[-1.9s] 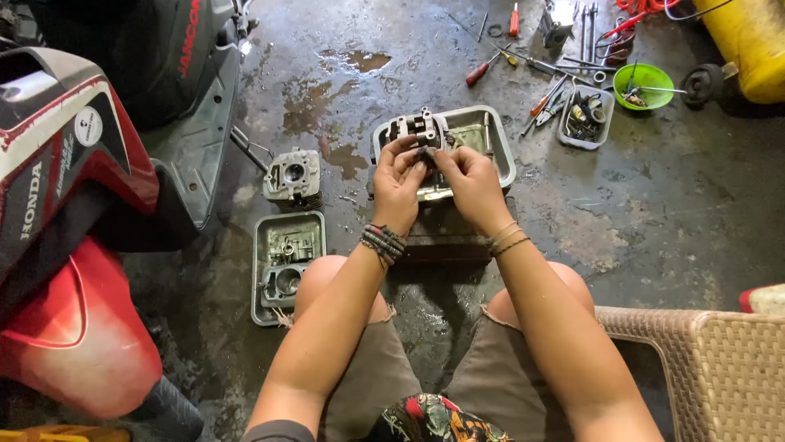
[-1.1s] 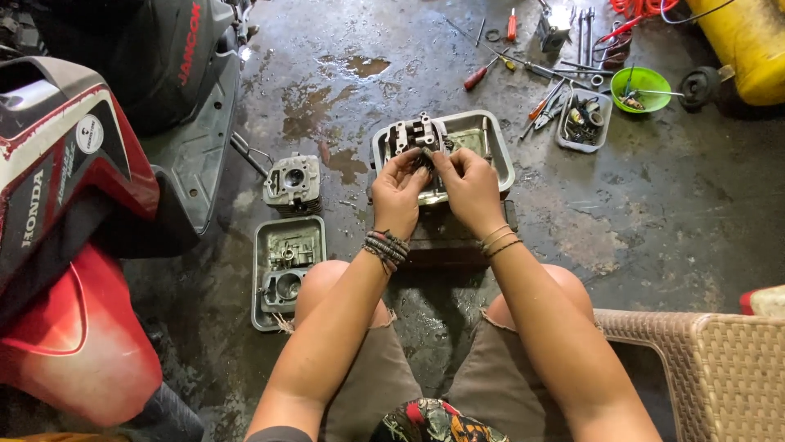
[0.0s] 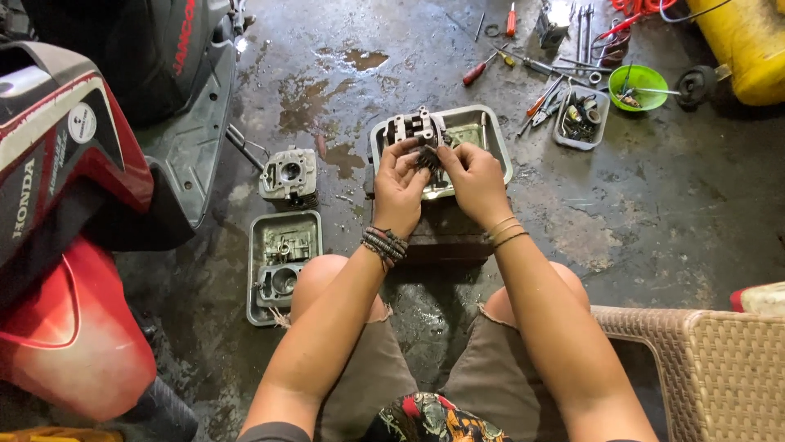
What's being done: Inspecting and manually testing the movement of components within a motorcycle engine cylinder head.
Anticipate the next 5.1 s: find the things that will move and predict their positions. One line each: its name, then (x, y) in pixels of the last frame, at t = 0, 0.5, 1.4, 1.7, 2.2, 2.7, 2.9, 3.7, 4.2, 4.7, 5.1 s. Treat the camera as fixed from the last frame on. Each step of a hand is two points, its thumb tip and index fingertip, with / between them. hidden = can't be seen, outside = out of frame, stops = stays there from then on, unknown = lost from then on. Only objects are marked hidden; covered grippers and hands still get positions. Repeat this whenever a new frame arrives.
coiled metal valve spring: (423, 160) (420, 160) (423, 163) (428, 159) (423, 165) (421, 161) (418, 164) (433, 158) (426, 171) (434, 172) (432, 173)
left hand: (425, 169)/(413, 140) (424, 169)/(412, 143) (429, 168)/(414, 139) (425, 166)/(412, 138) (423, 174)/(415, 137) (424, 173)/(411, 133) (418, 174)/(404, 132) (425, 160)/(426, 146) (428, 174)/(428, 156) (425, 176)/(412, 146) (423, 172)/(410, 145)
right hand: (440, 149)/(446, 168) (438, 152)/(447, 170) (435, 154)/(444, 175) (452, 143)/(463, 163) (434, 154)/(450, 167) (434, 153)/(440, 176) (431, 154)/(441, 172) (429, 166)/(437, 158) (437, 154)/(433, 162) (449, 149)/(453, 152) (446, 158)/(450, 170)

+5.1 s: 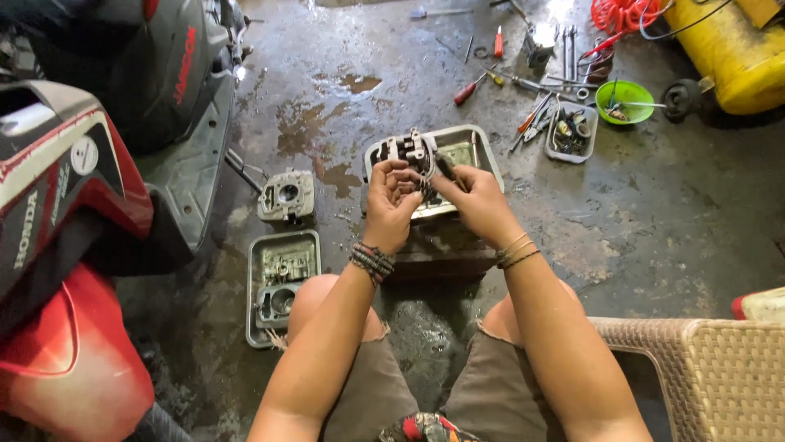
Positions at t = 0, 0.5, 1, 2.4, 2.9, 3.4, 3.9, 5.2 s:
coiled metal valve spring: (424, 192) (426, 181) (430, 186) (426, 186) (422, 181) (419, 182) (420, 176) (424, 189)
left hand: (415, 191)/(402, 165) (418, 184)/(418, 173) (422, 192)/(421, 177) (422, 190)/(423, 166) (411, 184)/(416, 179) (409, 185)/(415, 179) (411, 182)/(416, 171) (427, 197)/(426, 177)
right hand: (437, 177)/(441, 189) (426, 194)/(435, 184) (443, 165)/(435, 169) (428, 185)/(433, 190) (420, 193)/(434, 189) (444, 165)/(443, 173) (443, 166)/(449, 167) (446, 170)/(459, 168)

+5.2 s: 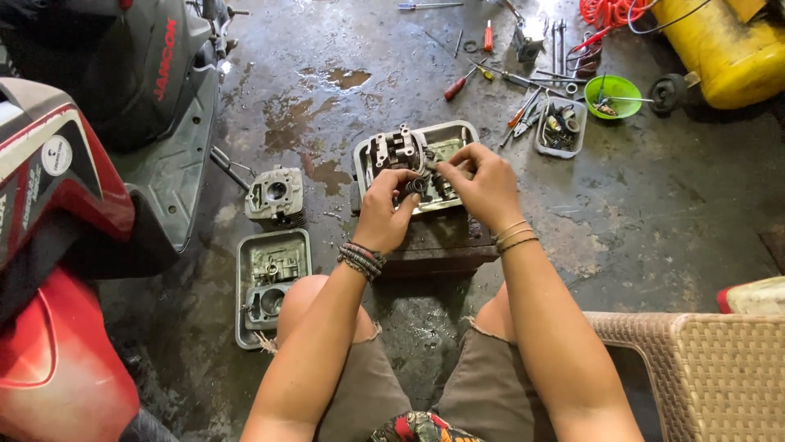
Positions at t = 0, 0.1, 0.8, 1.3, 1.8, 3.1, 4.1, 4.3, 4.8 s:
coiled metal valve spring: (415, 187) (415, 186) (414, 182) (415, 182) (417, 179) (411, 171) (404, 191) stops
small dirty cleaning brush: (442, 166) (445, 162) (443, 167) (447, 163) (452, 157) (442, 155) (430, 183) (444, 166) (430, 185)
left hand: (417, 194)/(416, 174) (418, 193)/(418, 174) (420, 190)/(413, 173) (423, 192)/(406, 179) (434, 189)/(418, 176) (397, 174)/(408, 169) (416, 197)/(413, 181) (417, 199)/(415, 182) (424, 201)/(418, 185)
right hand: (437, 167)/(450, 165) (443, 164)/(453, 166) (441, 167)/(453, 168) (448, 163)/(459, 168) (422, 167)/(426, 167) (444, 161)/(441, 146) (424, 182)/(428, 161) (435, 173)/(444, 152) (421, 187)/(427, 166)

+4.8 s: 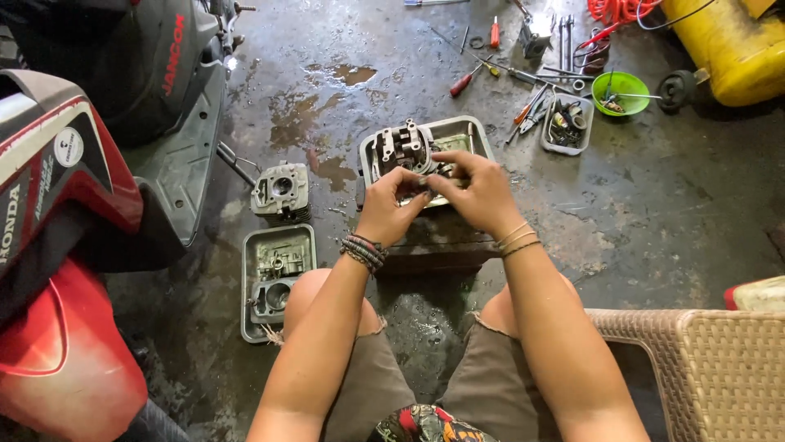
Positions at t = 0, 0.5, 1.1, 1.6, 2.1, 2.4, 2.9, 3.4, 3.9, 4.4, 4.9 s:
coiled metal valve spring: (413, 187) (416, 178) (413, 163) (419, 172) (416, 173) (416, 171) (415, 164) (407, 159) (409, 167) stops
small dirty cleaning brush: (435, 179) (438, 172) (445, 148) (442, 160) (433, 168) (434, 165) (442, 162) (447, 155) (444, 160) (438, 162) (440, 156)
left hand: (430, 195)/(424, 179) (421, 183)/(415, 169) (404, 161)/(403, 154) (406, 169)/(413, 159) (409, 172)/(419, 163) (406, 168)/(420, 162) (410, 173)/(416, 155) (398, 170)/(404, 144) (397, 171)/(407, 147) (401, 172)/(412, 150) (403, 175)/(409, 150)
right hand: (427, 181)/(432, 160) (428, 175)/(434, 154) (445, 152)/(449, 147) (431, 162)/(437, 151) (425, 167)/(434, 152) (427, 165)/(434, 153) (433, 165)/(444, 151) (440, 161)/(450, 149) (439, 164)/(448, 149) (433, 165)/(446, 150) (440, 157)/(450, 148)

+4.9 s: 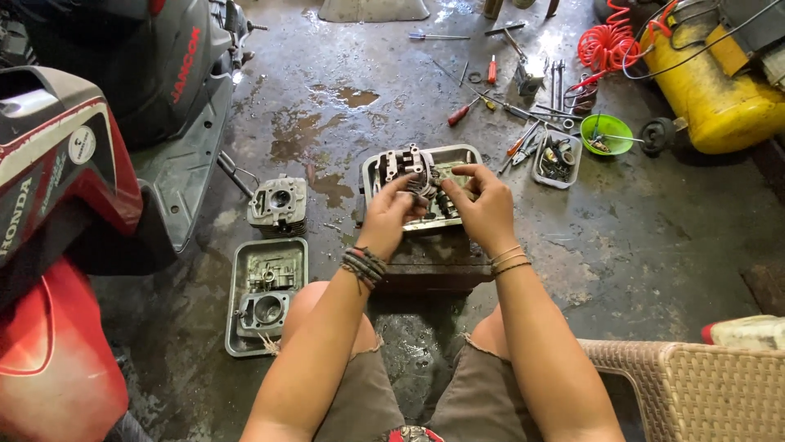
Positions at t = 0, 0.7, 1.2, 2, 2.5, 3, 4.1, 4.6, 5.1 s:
coiled metal valve spring: (417, 193) (426, 192) (433, 192) (421, 193) (424, 194) (415, 186) (428, 190) (401, 179) (425, 203)
small dirty cleaning brush: (445, 180) (445, 181) (454, 181) (437, 190) (439, 191) (450, 183) (457, 175) (461, 173) (441, 192)
left hand: (408, 196)/(414, 173) (418, 196)/(420, 174) (425, 195)/(429, 176) (422, 199)/(430, 180) (420, 196)/(432, 178) (406, 192)/(417, 167) (439, 196)/(429, 193) (390, 179)/(409, 180) (424, 203)/(435, 201)
right hand: (446, 181)/(454, 174) (440, 182)/(452, 175) (449, 182)/(459, 176) (431, 192)/(439, 178) (432, 192)/(441, 180) (449, 184)/(455, 176) (473, 169)/(442, 179) (467, 179)/(470, 169) (444, 192)/(445, 178)

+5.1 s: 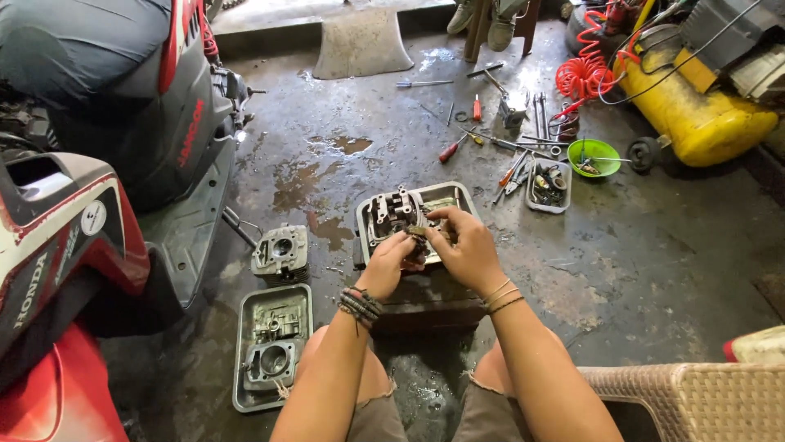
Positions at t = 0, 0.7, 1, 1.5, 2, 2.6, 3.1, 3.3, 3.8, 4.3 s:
coiled metal valve spring: (415, 242) (405, 239) (391, 227) (412, 241) (411, 237) (406, 240) (408, 245) (410, 241) (409, 236) (406, 223)
small dirty cleaning brush: (424, 231) (425, 225) (429, 223) (435, 226) (430, 231) (430, 236) (429, 235) (439, 222) (429, 230) (431, 220)
left hand: (413, 241)/(424, 238) (413, 244)/(409, 238) (391, 238)/(383, 231) (410, 251)/(407, 234) (404, 240)/(409, 230) (405, 249)/(401, 232) (412, 252)/(412, 236) (410, 249)/(409, 233) (413, 243)/(410, 226) (407, 231)/(399, 226)
right hand: (428, 231)/(428, 218) (428, 225)/(431, 219) (435, 224)/(438, 221) (440, 222)/(431, 218) (433, 228)/(425, 221) (438, 236)/(435, 226) (431, 234)/(434, 223) (440, 226)/(444, 218) (433, 231)/(436, 211) (439, 220)/(445, 201)

